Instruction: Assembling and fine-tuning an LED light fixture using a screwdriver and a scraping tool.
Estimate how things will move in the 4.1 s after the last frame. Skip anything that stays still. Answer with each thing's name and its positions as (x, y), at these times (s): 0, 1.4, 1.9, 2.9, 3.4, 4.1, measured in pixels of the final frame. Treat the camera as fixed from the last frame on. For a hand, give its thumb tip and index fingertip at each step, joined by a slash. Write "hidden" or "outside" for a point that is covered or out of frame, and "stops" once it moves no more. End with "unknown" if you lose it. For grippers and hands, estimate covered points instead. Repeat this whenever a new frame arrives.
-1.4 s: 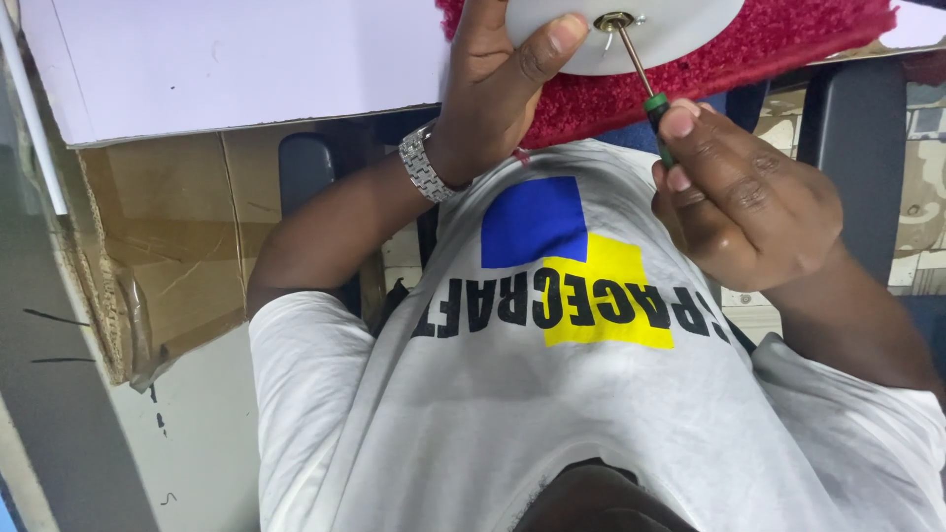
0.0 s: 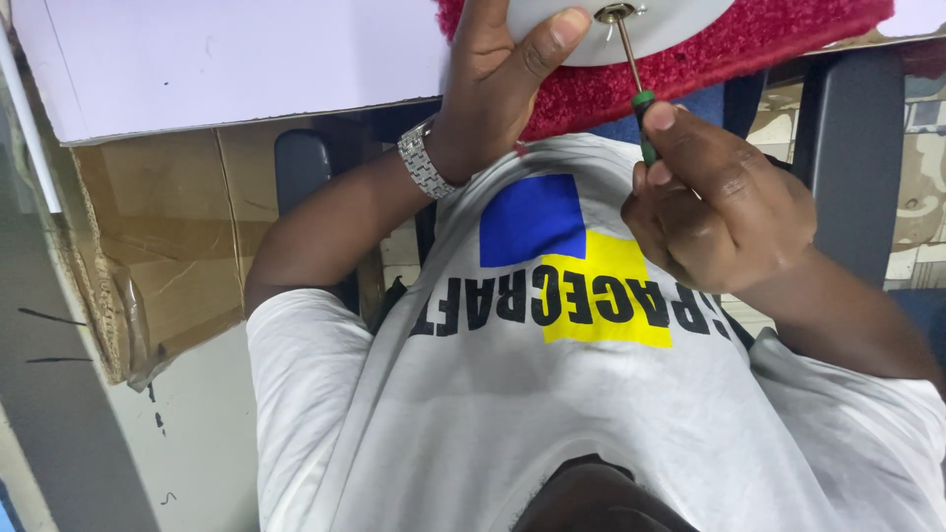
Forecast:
green-handled screwdriver: (647, 118) (669, 105) (630, 100) (628, 107) (684, 132) (656, 136)
round white LED light fixture: (618, 13) (601, 8) (606, 8) (602, 12) (598, 10) outside
left hand: (573, 26)/outside (559, 5)/outside (560, 15)/outside (553, 9)/outside (545, 10)/outside (576, 8)/outside
right hand: (652, 156)/(671, 206) (668, 122)/(698, 151) (599, 135)/(615, 117) (614, 136)/(616, 126) (644, 158)/(689, 130) (627, 91)/(627, 78)

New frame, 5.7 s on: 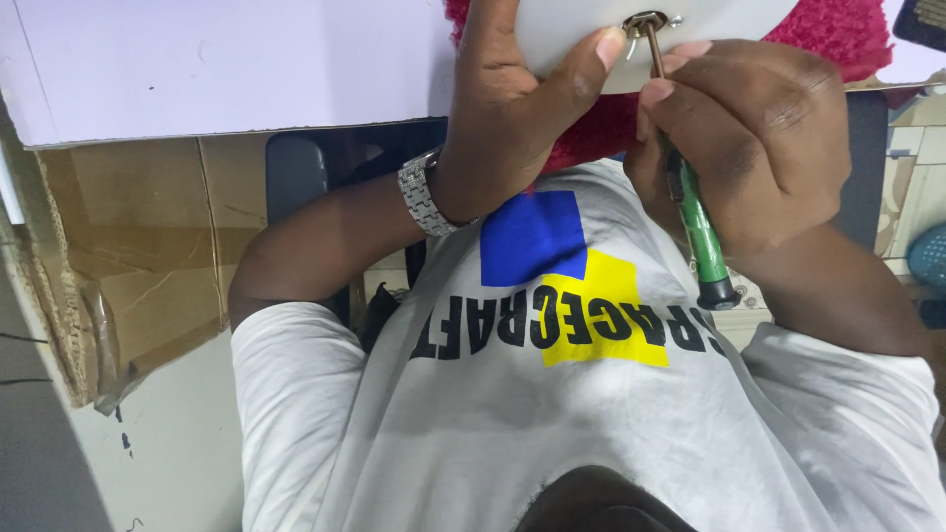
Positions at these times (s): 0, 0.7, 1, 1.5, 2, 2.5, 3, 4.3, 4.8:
green-handled screwdriver: (680, 177) (674, 178) (672, 178) (666, 178) (663, 179) (674, 173) (710, 171) (739, 171) (718, 175)
left hand: (608, 44)/outside (603, 38)/outside (603, 37)/outside (588, 33)/outside stops
right hand: (656, 95)/(650, 91) (647, 105)/(643, 97) (643, 106)/(643, 93) (647, 96)/(645, 85) (644, 93)/(644, 83) (640, 105)/(649, 88) (660, 104)/(655, 89) (684, 109)/(670, 86) (674, 107)/(663, 92)

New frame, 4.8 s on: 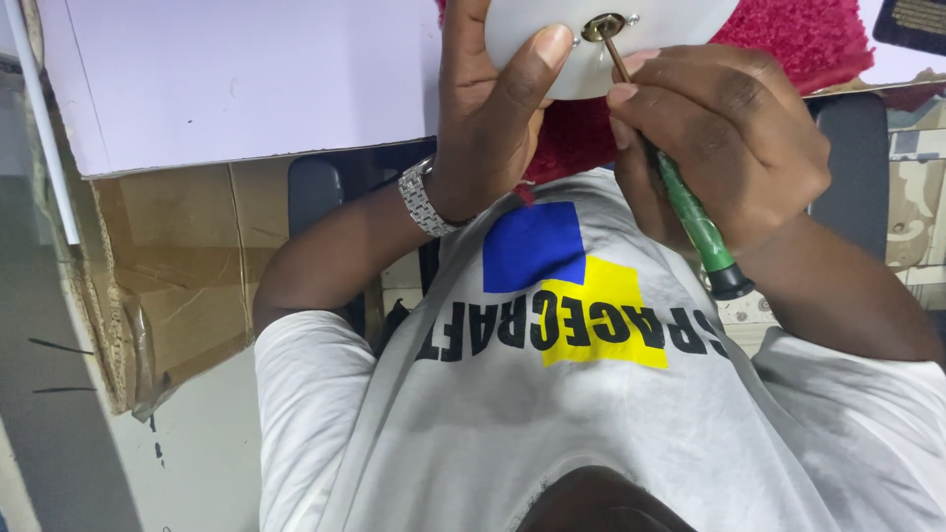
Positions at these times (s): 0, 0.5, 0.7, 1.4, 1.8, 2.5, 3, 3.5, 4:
green-handled screwdriver: (667, 168) (683, 166) (684, 166) (665, 164) (653, 164) (666, 157) (679, 164) (629, 221) (689, 164)
round white LED light fixture: (608, 25) (611, 31) (612, 33) (609, 28) (615, 30) (605, 23) (610, 30) (612, 22) (630, 26)
left hand: (556, 46)/outside (561, 49)/outside (562, 51)/outside (560, 47)/outside (564, 47)/outside (558, 45)/outside (556, 54)/outside (553, 47)/outside (582, 48)/outside
right hand: (621, 110)/(612, 97) (628, 113)/(621, 91) (632, 114)/(618, 92) (624, 107)/(615, 92) (626, 93)/(610, 88) (631, 94)/(613, 88) (633, 99)/(610, 99) (608, 107)/(603, 103) (694, 36)/(683, 38)

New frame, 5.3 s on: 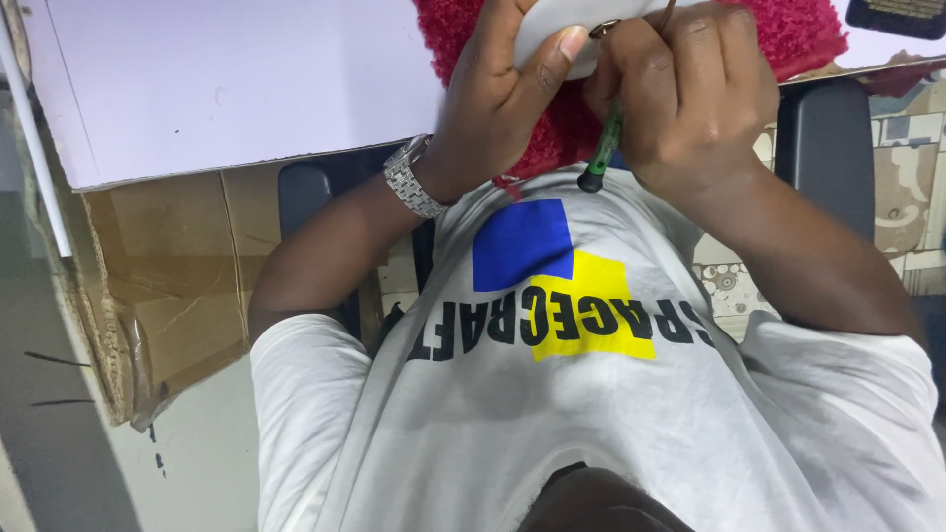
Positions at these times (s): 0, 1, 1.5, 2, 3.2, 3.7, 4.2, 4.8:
green-handled screwdriver: (609, 136) (685, 130) (639, 101) (604, 80) hidden hidden hidden hidden
round white LED light fixture: (591, 21) (602, 18) (568, 21) (503, 48) (544, 57) (519, 52) (531, 54) (534, 43)
left hand: (570, 44)/outside (562, 35)/outside (536, 25)/outside (511, 78)/(480, 60) (493, 71)/(484, 69) (511, 83)/(502, 71) (511, 86)/(504, 77) (502, 78)/(504, 77)
right hand: (640, 28)/(627, 43) (651, 91)/(677, 22) unknown

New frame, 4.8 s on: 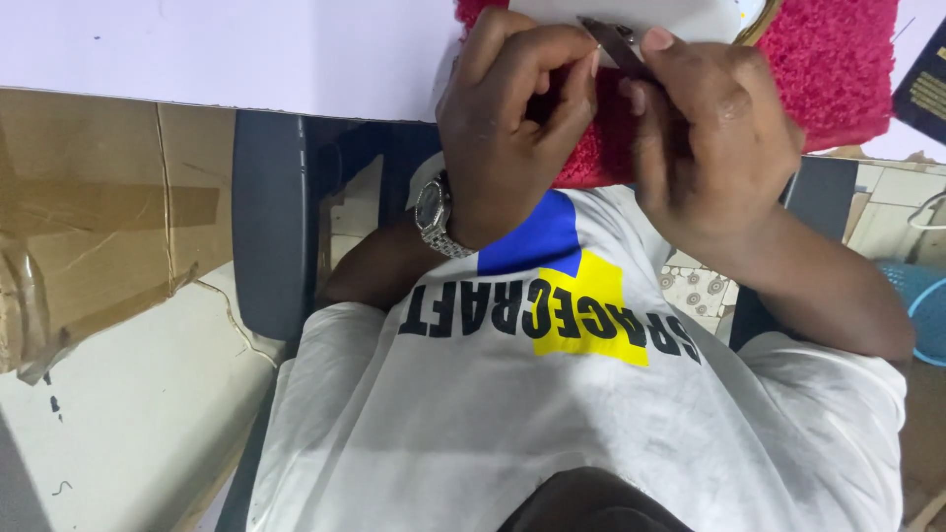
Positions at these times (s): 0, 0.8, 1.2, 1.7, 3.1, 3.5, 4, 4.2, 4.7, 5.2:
round white LED light fixture: (639, 18) (653, 17) (650, 19) (652, 19) (658, 17) (640, 18) (625, 15) (619, 15) (607, 15) (631, 26)
flat metal scraping blade: (618, 47) (624, 34) (613, 35) (615, 32) (634, 38) (706, 48) (683, 52) (674, 53) (656, 56) (644, 85)
left hand: (582, 50)/(589, 52) (584, 49)/(592, 49) (584, 50)/(590, 54) (579, 52)/(590, 55) (586, 52)/(598, 50) (588, 55)/(589, 48) (562, 97)/(597, 84) (578, 118)/(624, 105) (527, 47)/(558, 39) (562, 36)/(578, 50)
right hand: (652, 80)/(664, 40) (654, 56)/(656, 43) (643, 50)/(650, 47) (642, 49)/(650, 50) (643, 64)/(669, 64) (725, 73)/(746, 59) unknown

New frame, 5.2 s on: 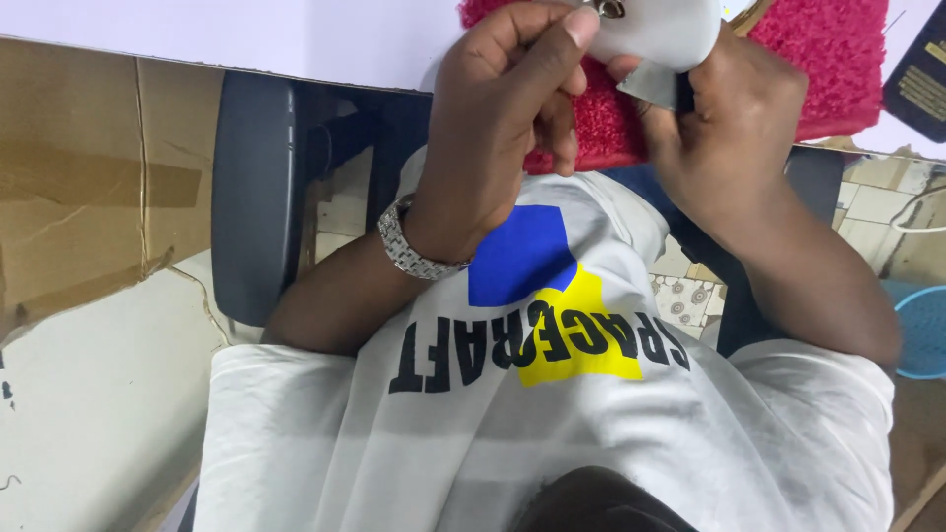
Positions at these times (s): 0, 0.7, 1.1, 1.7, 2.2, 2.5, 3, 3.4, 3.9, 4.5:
flat metal scraping blade: (650, 84) (647, 90) (657, 95) (638, 67) (619, 38) (612, 35) (617, 49) (611, 32) (600, 31) (606, 36)
left hand: (579, 24)/(592, 42) (583, 27)/(595, 27) (583, 38)/(594, 41) (593, 47)/(598, 43) (596, 45)/(599, 48) (594, 46)/(601, 46) (596, 50)/(602, 45) (597, 49)/(602, 46) (595, 50)/(602, 51) (593, 57)/(604, 55)
right hand: (650, 79)/(642, 63) (643, 80)/(641, 63) (614, 143)/(711, 38) (681, 89)/(676, 70) (626, 69)/(648, 52) (639, 70)/(646, 56) (656, 74)/(645, 55) (645, 59)/(647, 47) (659, 77)/(644, 47) (656, 80)/(641, 54)

